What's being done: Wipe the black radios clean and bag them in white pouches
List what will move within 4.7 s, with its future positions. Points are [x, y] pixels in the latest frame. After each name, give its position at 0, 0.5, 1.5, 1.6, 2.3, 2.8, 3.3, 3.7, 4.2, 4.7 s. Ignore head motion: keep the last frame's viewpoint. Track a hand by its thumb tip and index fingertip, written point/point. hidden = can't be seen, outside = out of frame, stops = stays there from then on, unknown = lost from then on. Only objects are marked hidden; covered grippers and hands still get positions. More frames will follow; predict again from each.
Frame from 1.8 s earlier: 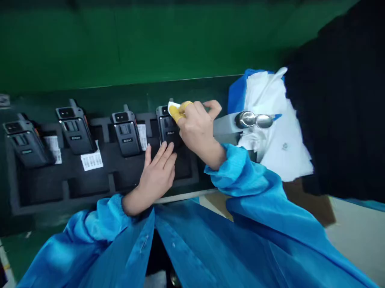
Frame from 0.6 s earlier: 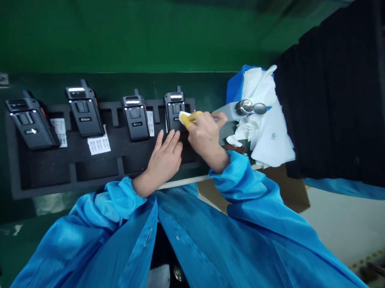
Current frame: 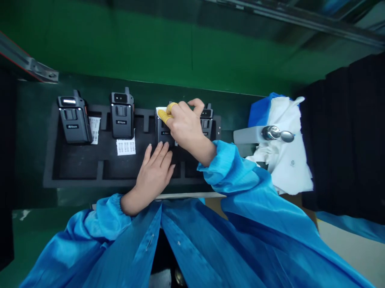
small white wiping cloth: [160, 112] [161, 108] [185, 130] [181, 124] [126, 100] [122, 107] [121, 107] [138, 97] [142, 96] [67, 106]
left hand: [172, 163]/[173, 152] [171, 164]/[172, 153] [168, 165]/[172, 155] [163, 164]/[166, 154] [133, 153]/[134, 142] [132, 153]/[134, 142] [133, 153]/[134, 143] [133, 153]/[135, 144] [135, 154]/[138, 145] [94, 156]/[90, 144]
right hand: [167, 115]/[165, 121] [169, 115]/[166, 121] [197, 137]/[190, 140] [195, 131]/[186, 130] [134, 100]/[136, 110] [133, 110]/[131, 116] [132, 110]/[125, 113] [148, 101]/[143, 106] [153, 100]/[149, 106] [70, 105]/[84, 114]

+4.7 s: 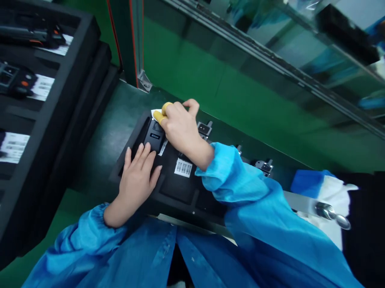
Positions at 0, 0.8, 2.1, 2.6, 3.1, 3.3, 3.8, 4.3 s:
small white wiping cloth: [155, 114] [174, 119] [209, 137] [335, 232] [289, 230] stops
black handheld radio: [263, 167] [263, 167] [263, 167] [263, 167] [263, 167] [263, 167] [269, 180] [266, 175]
black handheld radio: [156, 133] [156, 133] [156, 133] [161, 127] [167, 122] [171, 122] [161, 123] [164, 117]
left hand: [156, 165]/[156, 152] [157, 165]/[158, 153] [156, 163]/[153, 149] [169, 156]/[152, 127] [170, 143]/[157, 128] [162, 129]/[164, 130] [143, 123]/[161, 126] [141, 124]/[154, 125]
right hand: [162, 116]/[159, 123] [182, 122]/[176, 129] [221, 147]/[204, 141] [323, 237]/[320, 224] [285, 232]/[281, 218] [251, 201]/[269, 188] [263, 193]/[270, 186] [264, 193]/[260, 191]

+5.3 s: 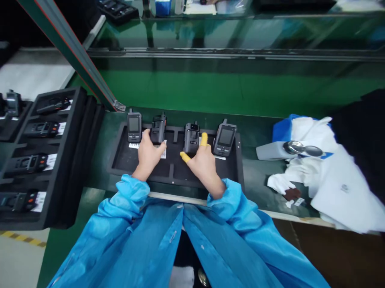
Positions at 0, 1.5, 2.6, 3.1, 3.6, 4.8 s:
small white wiping cloth: [279, 183] hidden [219, 131] [224, 137] [217, 132] [204, 129]
left hand: [162, 143]/[149, 129] [194, 156]/[186, 141] [220, 171]/[223, 163] [220, 171]/[223, 164] [219, 171]/[222, 164] [209, 170]/[208, 163]

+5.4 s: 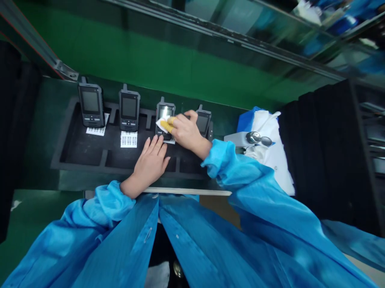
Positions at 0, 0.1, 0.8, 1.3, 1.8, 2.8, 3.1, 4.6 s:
small white wiping cloth: [162, 124] [159, 109] [156, 131] [169, 132] [164, 108] [140, 102] [137, 124] [148, 105]
left hand: [167, 156]/[165, 144] [167, 156]/[165, 145] [166, 156]/[165, 149] [167, 156]/[165, 150] [166, 156]/[165, 150] [131, 148]/[132, 138] [130, 149]/[132, 141] [129, 150]/[134, 142]
right hand: [168, 127]/[162, 127] [165, 117]/[162, 118] [162, 129]/[162, 134] [175, 133]/[167, 133] [171, 112]/[168, 117] [146, 111]/[141, 112] [141, 122]/[139, 123] [151, 104]/[149, 110]

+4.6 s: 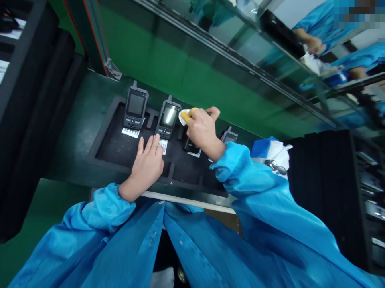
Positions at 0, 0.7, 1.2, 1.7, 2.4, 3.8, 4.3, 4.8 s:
small white wiping cloth: [184, 116] [136, 128] [131, 118] [145, 103] [129, 127] [250, 178] [237, 174] [237, 174]
white pouch with recycling mark: [283, 192] [283, 192] [283, 192] [283, 192] [283, 192] [283, 192] [283, 192] [296, 192]
left hand: [160, 156]/[163, 149] [130, 148]/[136, 140] [131, 147]/[137, 140] [131, 147]/[138, 142] [120, 149]/[128, 150] [119, 145]/[124, 150] [161, 158]/[167, 163] [195, 176]/[203, 179]
right hand: [189, 117]/[182, 121] [141, 126]/[140, 129] [134, 120]/[137, 126] [149, 110]/[148, 116] [132, 132]/[132, 134] [252, 186]/[244, 181] [287, 185]/[286, 180] unknown

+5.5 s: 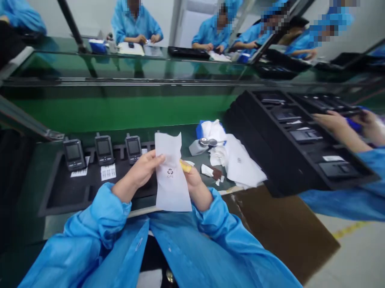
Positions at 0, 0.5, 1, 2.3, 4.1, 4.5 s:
black handheld radio: [163, 144] [163, 146] [173, 136] hidden hidden hidden
white pouch with recycling mark: [171, 172] [142, 176] [134, 176] [158, 151] stops
white pouch with recycling mark: [241, 162] [241, 162] [241, 162] [241, 162] [177, 168] [111, 184]
left hand: [165, 153]/[167, 154] [138, 159]/[137, 161] [135, 162]/[132, 164] [149, 147]/[152, 147] [164, 147]/[172, 152] [111, 159]/[115, 161]
right hand: [174, 161]/[165, 164] [154, 131]/[155, 132] [172, 116]/[173, 118] [161, 137]/[158, 128] [171, 159]/[165, 160] [132, 134]/[131, 133]

